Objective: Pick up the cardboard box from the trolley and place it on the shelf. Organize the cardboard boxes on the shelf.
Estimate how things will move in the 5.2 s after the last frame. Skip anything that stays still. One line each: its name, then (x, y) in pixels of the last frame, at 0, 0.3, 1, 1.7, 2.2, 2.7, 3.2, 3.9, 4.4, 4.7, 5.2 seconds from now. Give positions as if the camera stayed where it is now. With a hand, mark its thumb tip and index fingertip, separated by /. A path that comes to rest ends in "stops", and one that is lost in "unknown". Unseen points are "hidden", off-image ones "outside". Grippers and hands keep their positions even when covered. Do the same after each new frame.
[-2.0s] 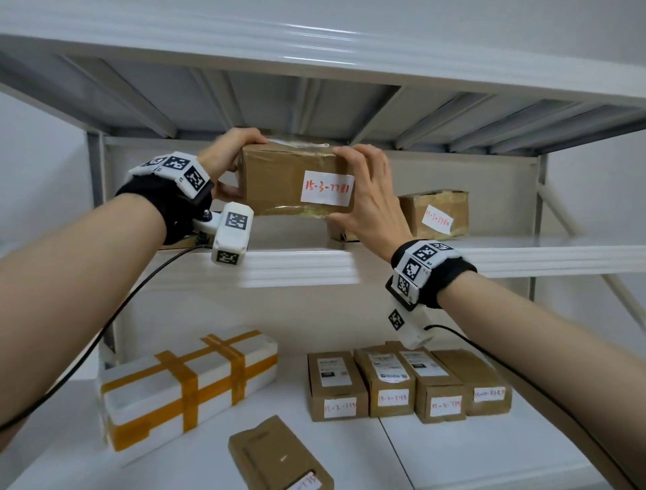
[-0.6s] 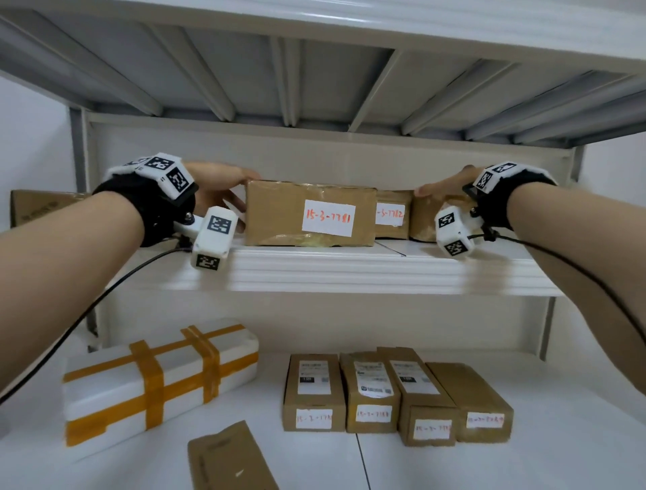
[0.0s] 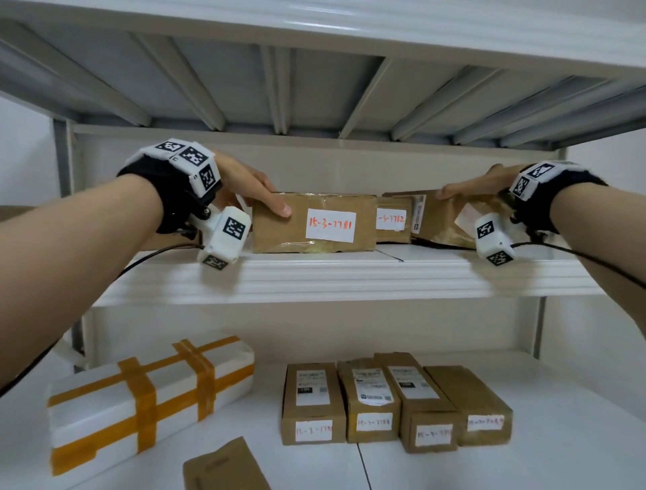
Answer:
taped cardboard box labelled 7781: (315, 222) (341, 221) (335, 225) stops
cardboard box with slanted label: (456, 218) (485, 212) (403, 168) (205, 191) (186, 217) (208, 216) (213, 212) (195, 228) (195, 285) stops
long low cardboard box labelled 7791: (14, 213) (14, 213) (14, 213) (14, 213) (26, 235) (27, 236) (107, 226) (160, 232) stops
left hand: (290, 217)/(280, 216) (318, 220)/(308, 215) (294, 214)/(290, 205) (119, 237)/(129, 206) (110, 201)/(86, 196) (68, 218)/(108, 205) (126, 219)/(157, 213) (183, 207)/(186, 214) (186, 234)/(173, 262) (182, 361)/(148, 393) outside/(208, 475)
right hand: (433, 195)/(478, 193) (475, 184)/(525, 194) (398, 139)/(470, 115) (199, 145)/(281, 131) (177, 178)/(227, 192) (234, 204)/(252, 191) (241, 212)/(258, 199) (237, 216)/(248, 224) (204, 235)/(221, 250) (180, 367)/(212, 388) (275, 485)/(291, 461)

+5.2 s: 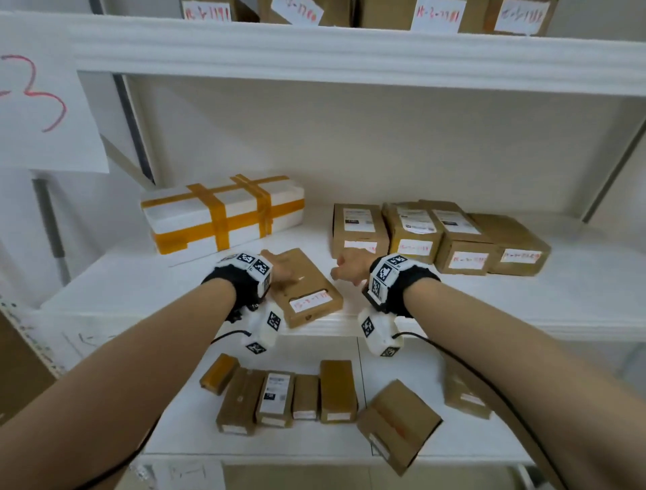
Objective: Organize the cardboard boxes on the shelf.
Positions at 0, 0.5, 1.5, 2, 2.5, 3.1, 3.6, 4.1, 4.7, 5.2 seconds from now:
flat brown cardboard box: (305, 288) (308, 271) (318, 253) (330, 242) (329, 217) (325, 227) stops
cardboard box with shipping label: (359, 230) (359, 230) (359, 221) (377, 223) (378, 226) (369, 224) stops
cardboard box with wrinkled shipping label: (412, 232) (412, 232) (412, 232) (422, 232) (429, 230) (428, 215) (422, 216) (416, 211) (419, 221) (419, 221)
long cardboard box with shipping label: (456, 236) (456, 236) (456, 236) (456, 236) (456, 236) (478, 234) (470, 226) (462, 221) stops
plain low cardboard box: (510, 243) (510, 243) (510, 243) (510, 243) (545, 239) (523, 240) (517, 234) (504, 227) (510, 232) (510, 232)
left hand: (296, 277)/(275, 266) (311, 266)/(307, 260) (308, 275)/(318, 244) (323, 263)/(328, 235) (357, 221)/(359, 211) (472, 251)/(467, 214) (468, 239)/(453, 215) (465, 235)/(445, 211) (459, 250)/(452, 236) (380, 356)/(362, 364)
right hand: (331, 273)/(342, 264) (306, 298)/(315, 271) (336, 242)/(347, 224) (438, 217)/(427, 206) (502, 235)/(494, 216) (512, 259)/(514, 231) (524, 252)/(514, 230) (493, 254)/(503, 223) (477, 263)/(477, 245) (399, 342)/(402, 344)

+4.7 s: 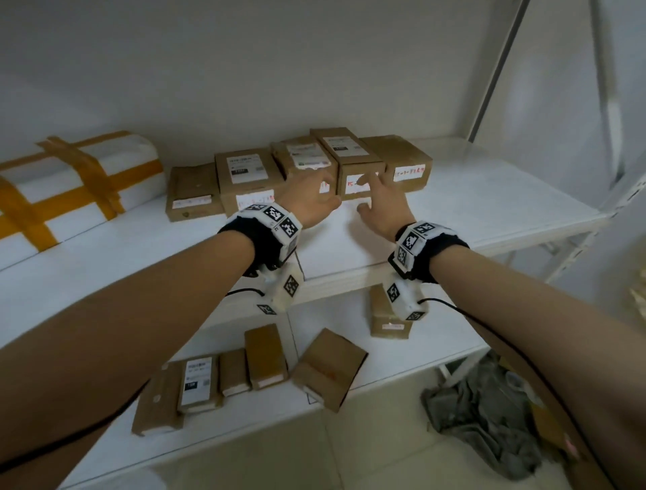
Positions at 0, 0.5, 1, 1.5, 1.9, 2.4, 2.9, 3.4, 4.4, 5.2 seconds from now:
yellow-taped cardboard box: (265, 356) (265, 356) (265, 356) (268, 365) (268, 364) (267, 368) (264, 363) (270, 349) (196, 359) (177, 391)
long clear-taped cardboard box: (159, 402) (159, 402) (159, 402) (159, 402) (159, 402) (159, 402) (159, 402) (160, 403) (219, 386) (219, 386)
small cardboard box with shipping label: (199, 384) (199, 384) (199, 384) (199, 384) (199, 384) (199, 384) (201, 436) outside stops
wide cardboard box with red print: (330, 368) (330, 368) (330, 368) (325, 350) (319, 356) (314, 354) (323, 354) stops
left hand: (339, 196)/(332, 181) (263, 340)/(240, 358) (248, 399)/(247, 399) (259, 384)/(261, 357) (260, 373)/(261, 353) (258, 375)/(256, 355) (205, 387)/(201, 371) (165, 413)/(154, 400) (187, 376)/(174, 364) (170, 411)/(152, 385)
right hand: (364, 206)/(363, 185) (283, 318)/(285, 320) (292, 391)/(308, 377) (328, 375)/(330, 344) (328, 367)/(315, 345) (321, 363)/(314, 345) (245, 373)/(262, 346) (253, 361)/(275, 336) (193, 381)/(211, 350) (211, 383)/(216, 371)

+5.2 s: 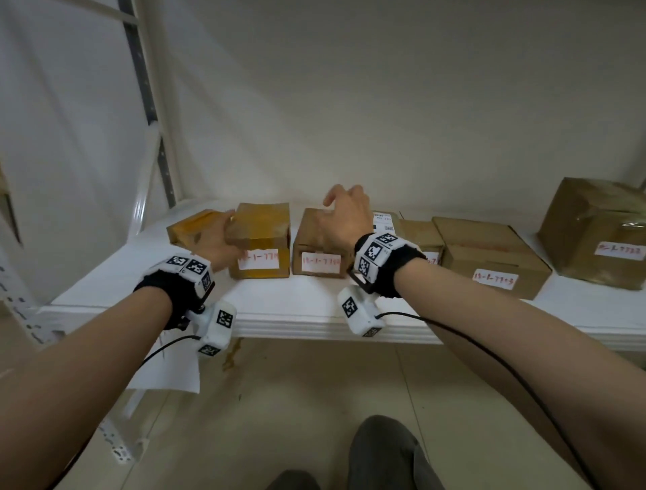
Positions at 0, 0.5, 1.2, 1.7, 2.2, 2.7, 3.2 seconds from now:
yellow-taped cardboard box: (260, 238) (270, 228) (276, 209) stops
long clear-taped cardboard box: (321, 243) (324, 240) (322, 220) stops
small cardboard box with shipping label: (384, 224) (376, 235) (366, 212) (366, 218) stops
tiny brown cardboard box: (423, 239) (417, 228) (402, 212) (402, 220) stops
wide cardboard box with red print: (490, 257) (490, 257) (490, 257) (464, 249) (471, 248) (457, 226) (451, 221)
left hand: (244, 257)/(233, 214) (315, 252)/(274, 218) (314, 227)/(281, 199) (316, 229)/(282, 197) (314, 232)/(282, 199) (314, 233)/(282, 201) (314, 235)/(281, 210)
right hand: (319, 214)/(329, 206) (376, 237)/(402, 226) (368, 218)/(395, 207) (445, 227)/(467, 222) (481, 276)/(500, 250) (454, 246)/(464, 232) (434, 248)/(446, 225)

